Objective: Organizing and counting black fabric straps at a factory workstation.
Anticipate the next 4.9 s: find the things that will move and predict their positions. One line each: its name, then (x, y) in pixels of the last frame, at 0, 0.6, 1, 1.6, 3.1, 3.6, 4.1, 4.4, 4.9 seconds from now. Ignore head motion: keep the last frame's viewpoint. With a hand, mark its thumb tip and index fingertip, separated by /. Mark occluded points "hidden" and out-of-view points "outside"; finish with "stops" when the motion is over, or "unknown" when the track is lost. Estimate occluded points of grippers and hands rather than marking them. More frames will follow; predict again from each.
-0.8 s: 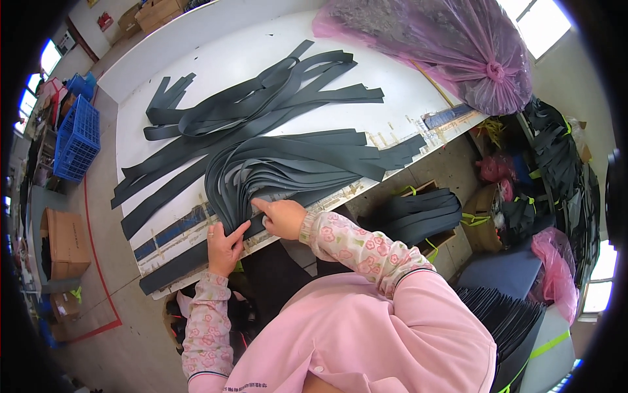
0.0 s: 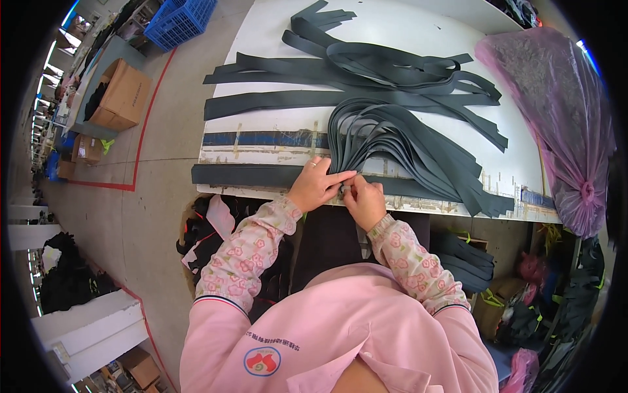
bundle of black fabric straps: (378, 138) (376, 139) (382, 141) (387, 139) (395, 143) (383, 139) stops
right hand: (349, 192)/(350, 186) (430, 198)/(430, 193) (427, 199)/(428, 195) (401, 210)/(398, 200) (365, 181)/(364, 160) (355, 194)/(355, 187) (349, 192)/(351, 188) (351, 191)/(353, 188) (432, 199)/(434, 195)

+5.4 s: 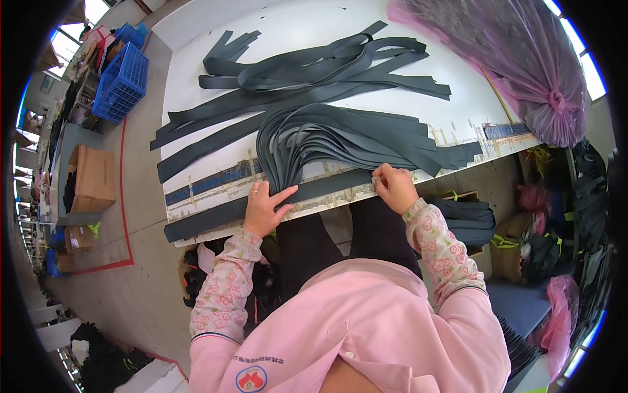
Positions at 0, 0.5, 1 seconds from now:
bundle of black fabric straps: (314, 140) (318, 137) (325, 126)
left hand: (290, 207)/(297, 188) (288, 202)/(298, 185) (283, 130)/(299, 103)
right hand: (379, 181)/(379, 177) (372, 193)/(369, 187) (329, 189)/(330, 163)

